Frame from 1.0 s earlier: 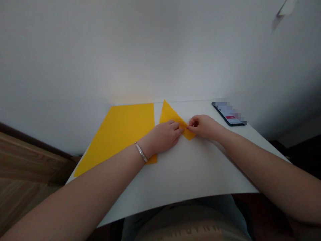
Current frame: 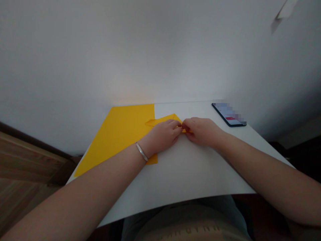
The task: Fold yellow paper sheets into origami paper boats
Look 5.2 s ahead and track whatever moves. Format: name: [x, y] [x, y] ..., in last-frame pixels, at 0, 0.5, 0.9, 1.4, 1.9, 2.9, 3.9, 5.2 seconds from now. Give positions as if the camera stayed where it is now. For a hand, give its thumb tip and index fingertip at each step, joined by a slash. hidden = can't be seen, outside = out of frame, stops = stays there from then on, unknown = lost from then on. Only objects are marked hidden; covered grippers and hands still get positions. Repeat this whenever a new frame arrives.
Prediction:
folded yellow origami paper: [174, 120] [175, 121] [181, 122] stops
left hand: [179, 135]/[181, 133] [179, 135]/[182, 132] [181, 136]/[184, 133] [181, 144]/[183, 130] [182, 140]/[185, 131] [181, 140]/[183, 132] [181, 144]/[182, 130] [178, 138]/[182, 131]
right hand: [189, 131]/[185, 128] [193, 131]/[189, 132] [184, 138]/[182, 139] [184, 136]/[183, 137] [183, 136]/[184, 137] [184, 134]/[185, 135] [183, 134]/[188, 133] [184, 135]/[184, 134]

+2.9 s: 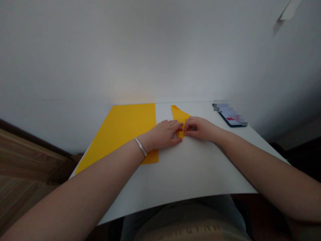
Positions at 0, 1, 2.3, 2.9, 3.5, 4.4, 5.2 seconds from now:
folded yellow origami paper: [181, 120] [182, 120] [181, 120] [182, 120] [183, 121] [181, 114] [184, 114]
left hand: [181, 139]/[183, 131] [181, 143]/[183, 129] [178, 136]/[183, 130] [179, 139]/[183, 129] [176, 135]/[182, 126] [177, 127]/[179, 115] [186, 133]/[190, 112]
right hand: [185, 133]/[186, 134] [184, 133]/[189, 132] [184, 134]/[184, 133] [183, 132]/[187, 131] [189, 122]/[191, 116] [188, 116]/[187, 110] [178, 119]/[181, 100]

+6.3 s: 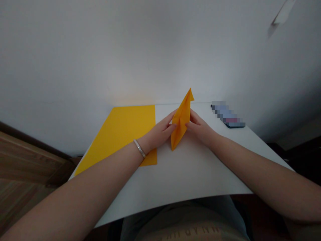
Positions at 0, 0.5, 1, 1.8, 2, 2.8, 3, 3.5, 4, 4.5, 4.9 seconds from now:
folded yellow origami paper: [182, 119] [183, 121] [182, 123] [179, 130] [179, 130] [180, 129] [180, 129] [180, 129] [179, 132] stops
left hand: [178, 124]/[185, 111] [176, 126]/[182, 113] [171, 128]/[180, 113] [166, 127]/[174, 119] [165, 128]/[174, 119] [166, 130]/[173, 120] [167, 131]/[176, 121] [176, 137]/[177, 124] [181, 146]/[179, 126] [180, 140]/[180, 126] [178, 136]/[176, 122]
right hand: [182, 123]/[178, 109] [186, 122]/[182, 113] [188, 126]/[181, 121] [188, 127]/[183, 117] [188, 128]/[182, 119] [193, 126]/[189, 128] [193, 126]/[188, 128] [194, 124]/[187, 126] [191, 125]/[187, 123] [187, 128]/[183, 126] [185, 131]/[176, 124]

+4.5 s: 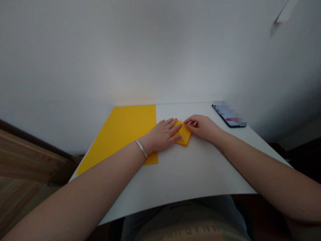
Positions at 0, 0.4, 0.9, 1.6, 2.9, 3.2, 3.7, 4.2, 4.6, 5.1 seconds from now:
folded yellow origami paper: [182, 132] [182, 132] [180, 132] [178, 132] [182, 128] [180, 128] [180, 126] [181, 126] [181, 125] [180, 123]
left hand: [182, 139]/[181, 125] [180, 135]/[178, 121] [177, 132]/[174, 120] [182, 146]/[174, 120] [175, 133]/[174, 121] [177, 134]/[174, 121] [175, 132]/[174, 121] [177, 133]/[175, 127] [178, 134]/[178, 123] [177, 130]/[176, 122]
right hand: [188, 127]/[184, 125] [187, 130]/[177, 123] [189, 127]/[183, 123] [189, 135]/[177, 127] [191, 127]/[182, 123] [183, 134]/[179, 125] [188, 135]/[177, 128] [190, 127]/[182, 126] [185, 131]/[183, 126] [177, 132]/[178, 121]

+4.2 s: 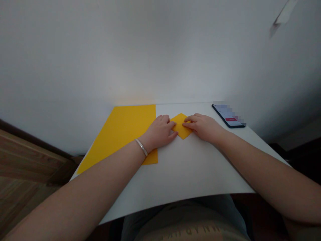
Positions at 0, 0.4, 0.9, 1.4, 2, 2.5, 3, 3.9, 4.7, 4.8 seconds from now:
left hand: [177, 133]/[175, 127] [179, 134]/[178, 123] [177, 130]/[177, 122] [173, 126]/[171, 118] [168, 123]/[169, 121] [171, 126]/[172, 120] [166, 123]/[165, 124] [181, 140]/[179, 125] [179, 137]/[181, 128] [179, 136]/[181, 129]
right hand: [190, 127]/[182, 126] [185, 131]/[183, 126] [177, 132]/[178, 121] [180, 135]/[177, 128] [183, 138]/[181, 139] [179, 137]/[173, 133] unknown

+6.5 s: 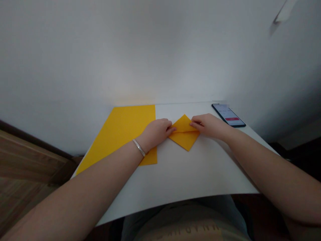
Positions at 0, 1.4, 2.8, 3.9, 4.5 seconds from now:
left hand: [175, 129]/[168, 131] [177, 129]/[174, 132] [172, 133]/[168, 136] [180, 133]/[176, 133] [176, 133]/[171, 136]

